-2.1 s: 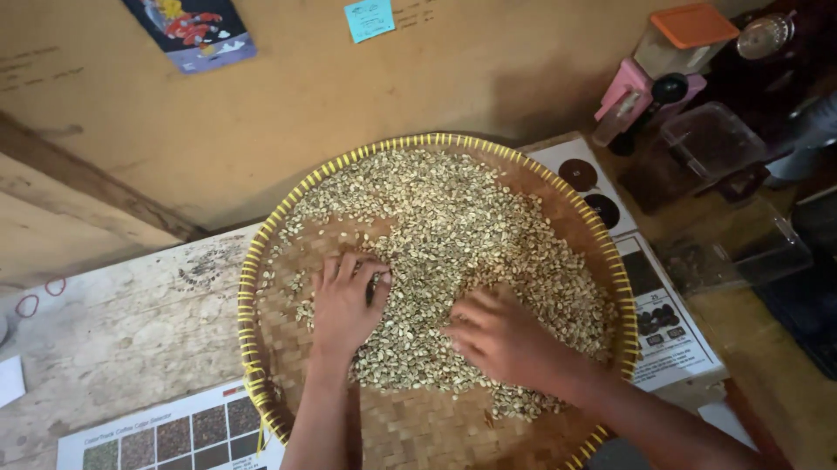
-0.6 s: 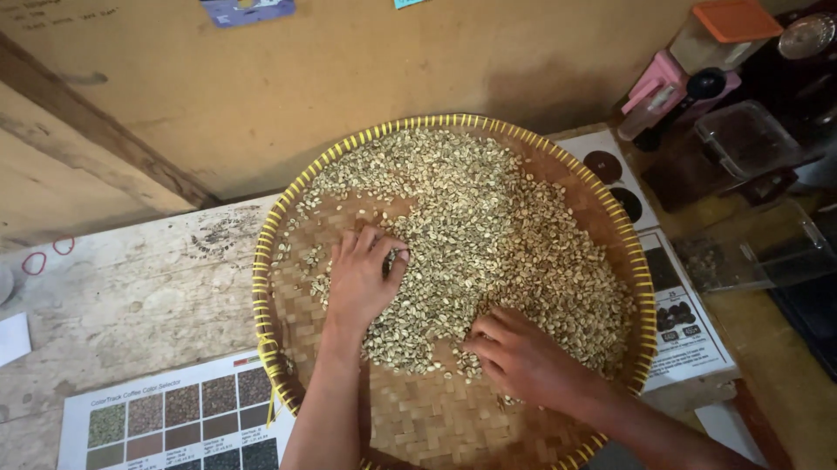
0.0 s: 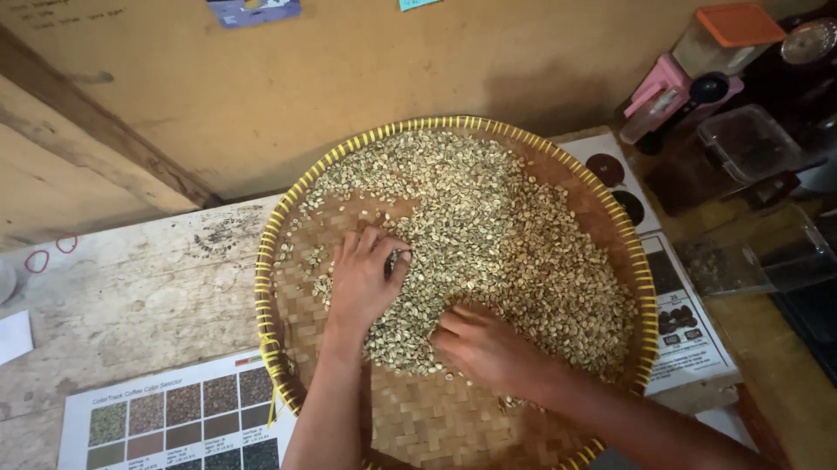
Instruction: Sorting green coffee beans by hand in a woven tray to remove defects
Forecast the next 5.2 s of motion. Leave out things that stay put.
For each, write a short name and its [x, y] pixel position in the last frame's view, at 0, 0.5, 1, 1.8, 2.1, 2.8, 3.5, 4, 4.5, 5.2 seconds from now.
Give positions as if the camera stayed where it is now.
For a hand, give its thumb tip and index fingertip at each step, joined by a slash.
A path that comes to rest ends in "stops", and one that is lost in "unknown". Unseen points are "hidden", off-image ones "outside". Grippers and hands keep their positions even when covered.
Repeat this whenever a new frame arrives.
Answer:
right hand: [443, 349]/[437, 348] [476, 334]/[475, 337] [438, 331]/[437, 330] [469, 322]/[465, 331] [701, 243]/[691, 246] [617, 295]/[612, 289] [422, 368]/[398, 350] [416, 349]/[392, 329] [433, 301]/[416, 277] [426, 311]/[427, 313]

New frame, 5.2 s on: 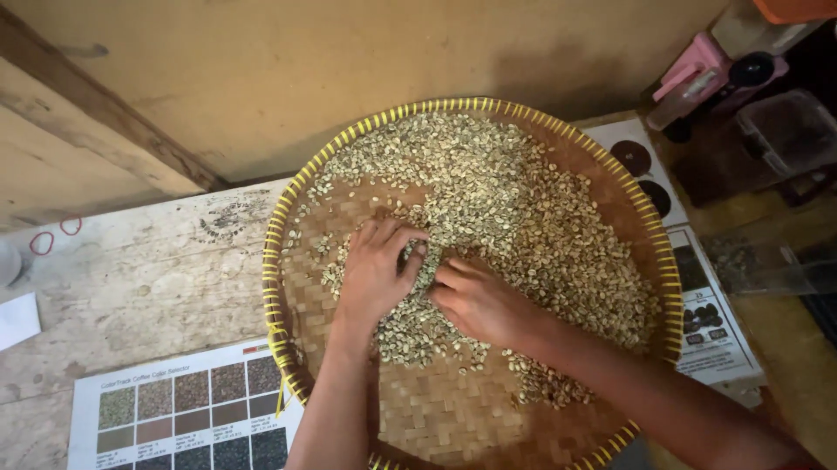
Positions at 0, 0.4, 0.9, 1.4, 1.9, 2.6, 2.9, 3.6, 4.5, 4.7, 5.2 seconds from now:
left hand: [421, 252]/[425, 241] [422, 250]/[426, 238] [421, 250]/[425, 236] [421, 248]/[423, 236] [423, 248]/[424, 235] [422, 246]/[422, 232] [419, 247]/[420, 233] [409, 237]/[410, 225] [415, 237]/[415, 225] [412, 238]/[413, 226] [413, 243]/[412, 234]
right hand: [439, 304]/[441, 306] [434, 304]/[436, 301] [431, 298]/[432, 294] [443, 304]/[446, 299] [430, 306]/[433, 297] [471, 317]/[465, 320] [434, 345]/[427, 344] [395, 325]/[399, 323] [437, 329]/[420, 320] [427, 341]/[428, 341] [607, 282]/[626, 284]

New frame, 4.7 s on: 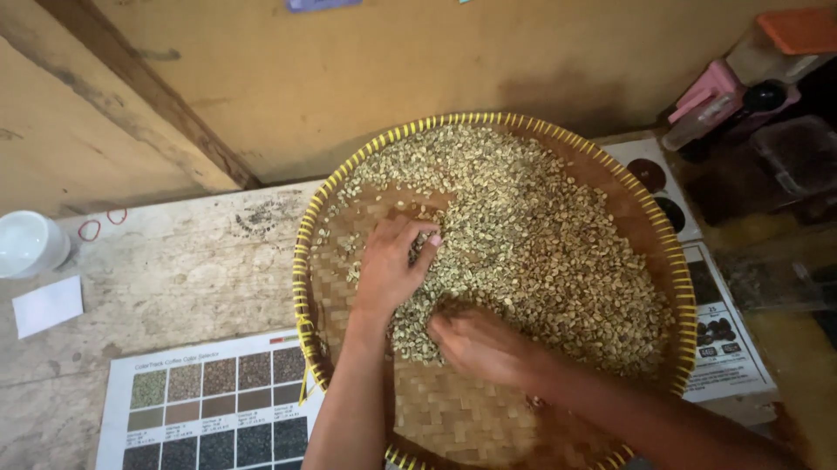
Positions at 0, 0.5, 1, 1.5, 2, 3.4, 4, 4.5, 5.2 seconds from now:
left hand: [437, 241]/[439, 230] [438, 247]/[436, 239] [438, 248]/[434, 234] [442, 240]/[443, 231] [390, 214]/[398, 203] [474, 268]/[475, 250] [461, 269]/[474, 256] [481, 241]/[483, 225] [456, 217]/[461, 200]
right hand: [445, 342]/[446, 342] [624, 292]/[642, 295] [834, 250]/[804, 239] [522, 341]/[518, 320] [385, 383]/[360, 347] [545, 293]/[533, 278] [551, 311]/[540, 303] [519, 263]/[504, 251] [479, 227]/[466, 203]

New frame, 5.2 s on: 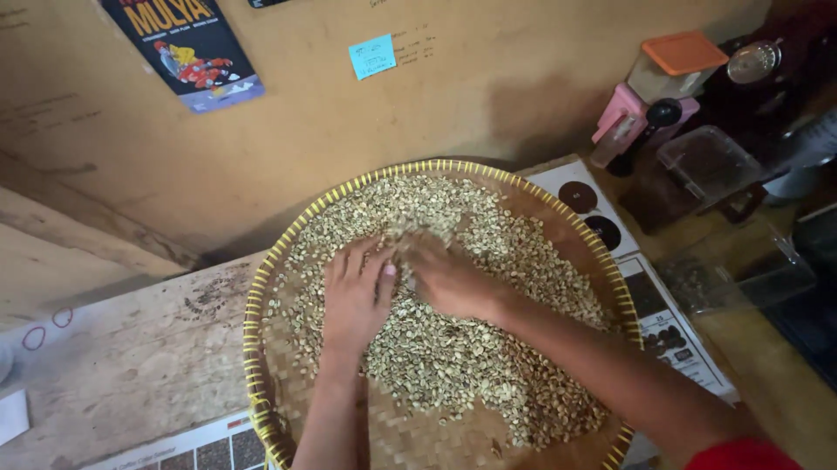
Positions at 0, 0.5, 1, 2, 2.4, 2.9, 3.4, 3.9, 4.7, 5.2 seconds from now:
pile of green coffee beans: [442, 298] [445, 295] [447, 296] [448, 298] [446, 296] [442, 291] [429, 290] [417, 293] [436, 295] [436, 295]
left hand: [391, 268]/[394, 251] [424, 296]/[430, 274] [403, 291]/[411, 275] [408, 290]/[412, 270] [406, 289]/[411, 272] [406, 286]/[409, 268] [400, 287]/[406, 267] [396, 282]/[404, 262] [409, 291]/[413, 274] [407, 290]/[411, 274]
right hand: [414, 275]/[399, 252] [467, 296]/[466, 305] [493, 253]/[498, 259] [490, 255]/[492, 256] [490, 251]/[502, 253] [483, 249]/[489, 244] [475, 341]/[468, 335] [464, 384]/[465, 383] [611, 311]/[605, 306] [673, 282]/[669, 275]

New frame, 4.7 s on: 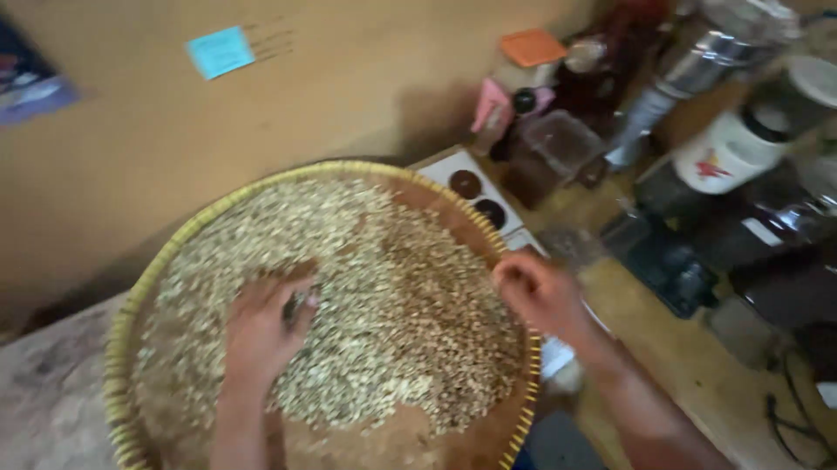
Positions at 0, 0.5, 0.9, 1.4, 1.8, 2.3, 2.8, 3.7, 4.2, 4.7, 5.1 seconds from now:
left hand: [308, 302]/[309, 283] [306, 302]/[307, 283] [415, 347]/[416, 319] [395, 324]/[401, 299] [402, 350]/[398, 326] [320, 347]/[296, 314] [305, 371]/[295, 348] [317, 341]/[307, 325] [302, 340]/[297, 326] [299, 336]/[294, 324] [295, 335]/[292, 321]
right hand: [503, 282]/[498, 278] [548, 245]/[543, 240] [432, 353]/[424, 351] [417, 376]/[399, 378] [448, 343]/[436, 338] [395, 390]/[375, 366] [417, 358]/[398, 344] [386, 281]/[375, 280] [383, 272]/[381, 278] [369, 266]/[367, 264] [376, 265]/[377, 266]

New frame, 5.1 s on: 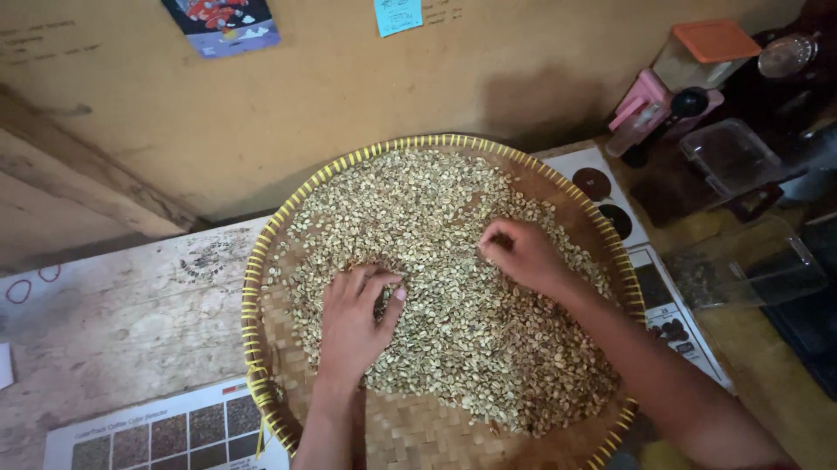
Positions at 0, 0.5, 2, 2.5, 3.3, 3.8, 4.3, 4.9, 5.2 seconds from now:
left hand: [401, 294]/[402, 282] [399, 295]/[398, 282] [371, 301]/[381, 283] [419, 300]/[420, 283] [470, 367]/[462, 332] [400, 300]/[401, 282] [423, 311]/[431, 290] [476, 344]/[475, 316] [474, 341]/[473, 311]
right hand: [486, 249]/[486, 251] [450, 263]/[445, 263] [466, 304]/[452, 293] [490, 351]/[475, 339] [501, 373]/[494, 382] [499, 380]/[487, 361] [547, 393]/[533, 378] [532, 438]/[530, 434] [526, 437]/[532, 436]

